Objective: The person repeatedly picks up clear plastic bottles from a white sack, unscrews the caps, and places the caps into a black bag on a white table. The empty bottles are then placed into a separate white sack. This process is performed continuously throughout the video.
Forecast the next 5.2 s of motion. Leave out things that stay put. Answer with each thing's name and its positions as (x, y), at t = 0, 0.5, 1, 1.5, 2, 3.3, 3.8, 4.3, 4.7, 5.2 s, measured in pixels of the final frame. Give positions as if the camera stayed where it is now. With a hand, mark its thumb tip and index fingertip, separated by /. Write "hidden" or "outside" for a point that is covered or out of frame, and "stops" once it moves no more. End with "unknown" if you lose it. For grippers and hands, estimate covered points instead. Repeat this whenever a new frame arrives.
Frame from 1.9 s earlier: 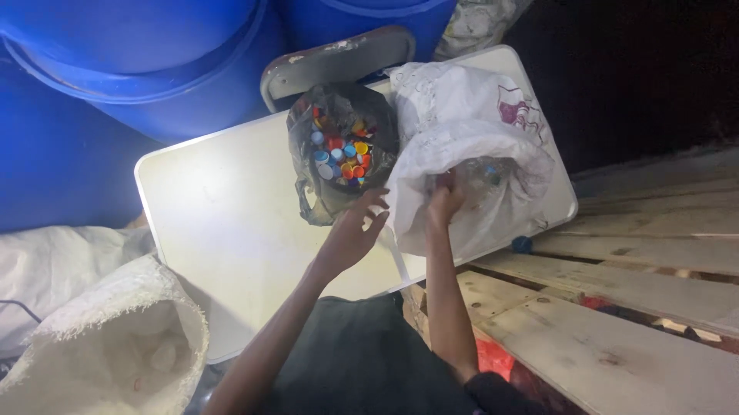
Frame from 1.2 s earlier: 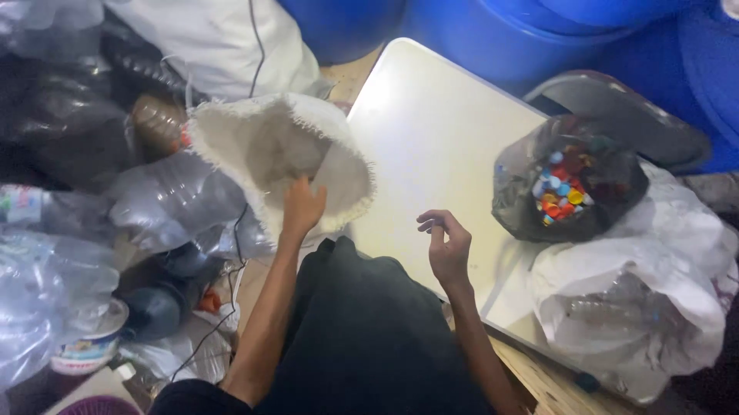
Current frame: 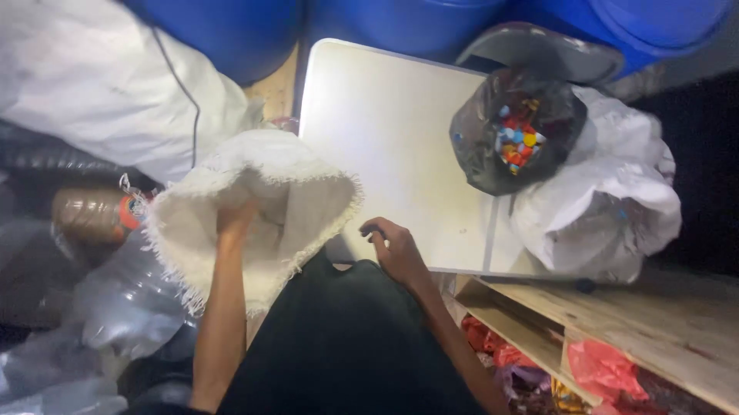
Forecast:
clear plastic bottle: hidden (403, 210) (529, 208) (511, 203) (513, 201) (499, 216) (501, 214) (497, 213) (453, 182) (459, 204)
yellow bottle cap: hidden hidden hidden hidden (564, 149) (540, 175) (563, 189) (552, 193) (501, 189) (506, 214)
left hand: (251, 196)/(240, 210) (401, 243)/(400, 191) (548, 211)/(543, 192) (535, 196)/(524, 185) (544, 195)/(525, 188) (535, 211)/(511, 201) (542, 220)/(515, 199) (524, 219)/(525, 179) (474, 189)/(499, 165) (494, 224)/(501, 196)
right hand: (376, 231)/(366, 226) (457, 208)/(444, 204) (535, 158)/(538, 149) (551, 144)/(555, 143) (553, 146)/(562, 145) (551, 178)/(545, 170) (566, 200)/(560, 177) (562, 185)/(558, 186) (504, 190)/(507, 191) (520, 202)/(510, 219)

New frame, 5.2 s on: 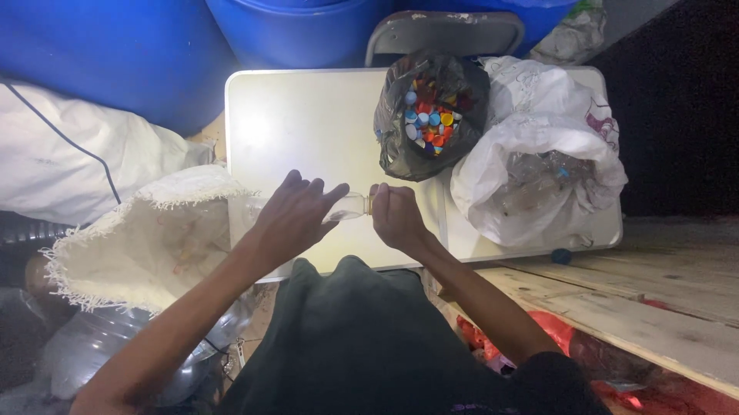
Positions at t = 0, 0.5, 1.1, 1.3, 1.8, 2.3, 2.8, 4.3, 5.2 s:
clear plastic bottle: (307, 207) (331, 199) (393, 237) (436, 225) (508, 227) (528, 212) hidden hidden hidden
yellow bottle cap: (371, 205) (394, 202) (434, 237) (453, 185) (544, 190) (547, 178) hidden hidden hidden
left hand: (343, 219)/(344, 189) (364, 210)/(371, 179) (419, 248)/(420, 219) (464, 223)/(457, 209) (492, 192)/(487, 182) (522, 145)/(522, 133) (553, 127)/(564, 119) (217, 241)/(174, 240) (218, 269)/(201, 259)
right hand: (379, 190)/(379, 208) (404, 184)/(399, 205) (443, 228)/(438, 243) (442, 245)/(446, 223) (482, 244)/(498, 236) (528, 233)/(533, 231) (564, 126)/(568, 123) (254, 253)/(238, 256) (248, 256)/(234, 260)

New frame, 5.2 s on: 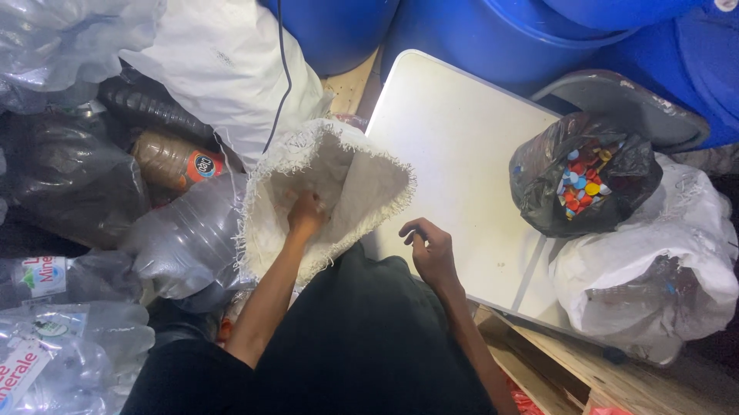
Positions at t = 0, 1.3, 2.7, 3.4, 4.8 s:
clear plastic bottle: hidden (486, 240) (570, 217) (575, 240) (532, 265)
yellow bottle cap: hidden hidden (599, 194) (633, 237) (611, 283)
left hand: (324, 212)/(313, 194) (512, 259)/(512, 215) (591, 239)/(574, 203) (573, 256)/(593, 217) (550, 292)/(554, 250)
right hand: (418, 234)/(403, 231) (464, 250)/(487, 219) (595, 196)/(596, 196) (629, 246)/(633, 225) (603, 292)/(622, 287)

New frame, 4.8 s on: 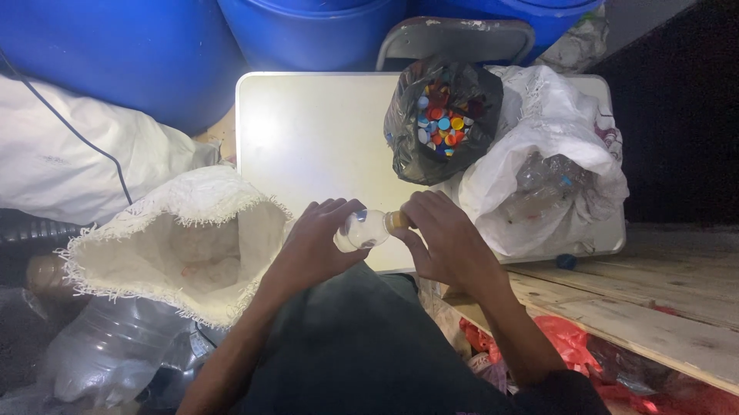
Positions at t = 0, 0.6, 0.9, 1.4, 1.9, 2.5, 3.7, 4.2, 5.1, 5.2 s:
clear plastic bottle: (344, 235) (339, 222) (331, 227) (331, 223) (328, 220) (355, 213) (529, 214) (532, 213) hidden hidden
yellow bottle cap: (398, 220) (404, 231) (396, 237) (395, 214) (412, 236) (426, 235) (561, 176) (550, 175) hidden hidden
left hand: (369, 252)/(361, 210) (358, 236)/(361, 201) (351, 245)/(355, 208) (350, 242)/(348, 202) (351, 214)/(362, 206) (376, 216)/(392, 192) (544, 229)/(530, 182) (541, 146)/(553, 132) (469, 178)/(472, 162) (404, 195)/(406, 183)
right hand: (397, 231)/(408, 218) (399, 238)/(415, 234) (396, 249)/(400, 227) (411, 224)/(399, 199) (409, 234)/(411, 234) (443, 209)/(431, 231) (480, 255)/(504, 239) (531, 242)/(525, 233) (550, 216)/(570, 211) (511, 217)/(529, 207)

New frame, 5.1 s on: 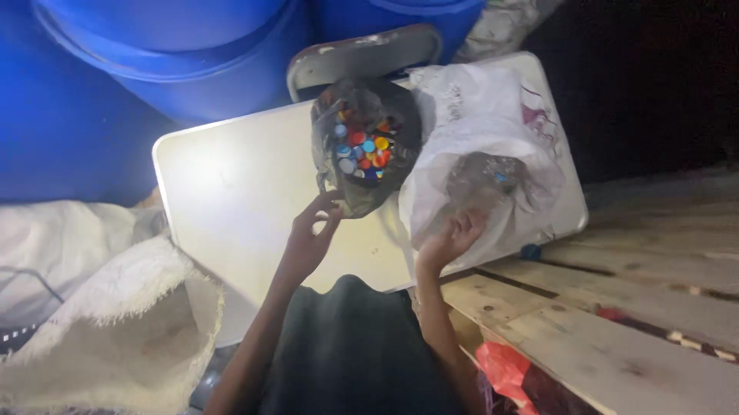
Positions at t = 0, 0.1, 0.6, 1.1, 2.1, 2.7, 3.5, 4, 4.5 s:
clear bottle with red neck ring: hidden hidden hidden hidden (101, 373) (215, 317) (253, 280) (237, 297) (221, 323)
red bottle cap: hidden hidden hidden hidden hidden hidden (350, 168) (281, 220) (236, 275)
left hand: (337, 214)/(338, 194) (277, 251)/(279, 235) (160, 350)/(149, 358) (113, 347)/(73, 380) outside/(43, 392) (212, 311)/(218, 285) (236, 263)/(240, 250) (243, 269)/(236, 258) (238, 309)/(231, 276)
right hand: (448, 218)/(467, 206) (395, 239)/(410, 223) (170, 345)/(154, 354) (138, 388)/(133, 388) (93, 396)/(104, 365) (296, 228)/(293, 218) (346, 173)/(349, 170) (291, 219)/(289, 206) (242, 281)/(235, 267)

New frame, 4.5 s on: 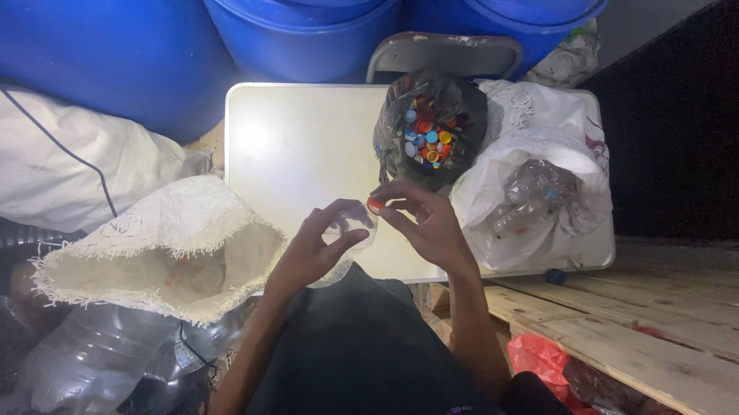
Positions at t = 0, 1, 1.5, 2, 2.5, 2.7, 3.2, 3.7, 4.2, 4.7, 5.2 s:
clear bottle with red neck ring: (343, 243) (322, 270) (327, 308) (338, 294) (325, 274) (366, 265) (461, 247) (543, 208) hidden hidden hidden
red bottle cap: (376, 203) (372, 244) (375, 275) (382, 262) (387, 252) (394, 217) (480, 191) hidden hidden hidden hidden
left hand: (365, 234)/(359, 206) (361, 276)/(355, 246) (364, 295)/(368, 270) (373, 309)/(362, 275) (378, 281)/(369, 246) (408, 254)/(382, 225) (475, 235)/(456, 192) (496, 242)/(489, 210) (371, 223)/(363, 209) (216, 269)/(222, 266) (211, 258)/(189, 274)
right hand: (381, 210)/(376, 195) (371, 257)/(372, 238) (379, 288)/(370, 263) (377, 271)/(384, 275) (400, 237)/(388, 265) (415, 244)/(390, 254) (466, 279)/(457, 261) (550, 211)/(550, 215) (547, 206)/(566, 200) (318, 237)/(313, 235) (189, 265)/(175, 222)

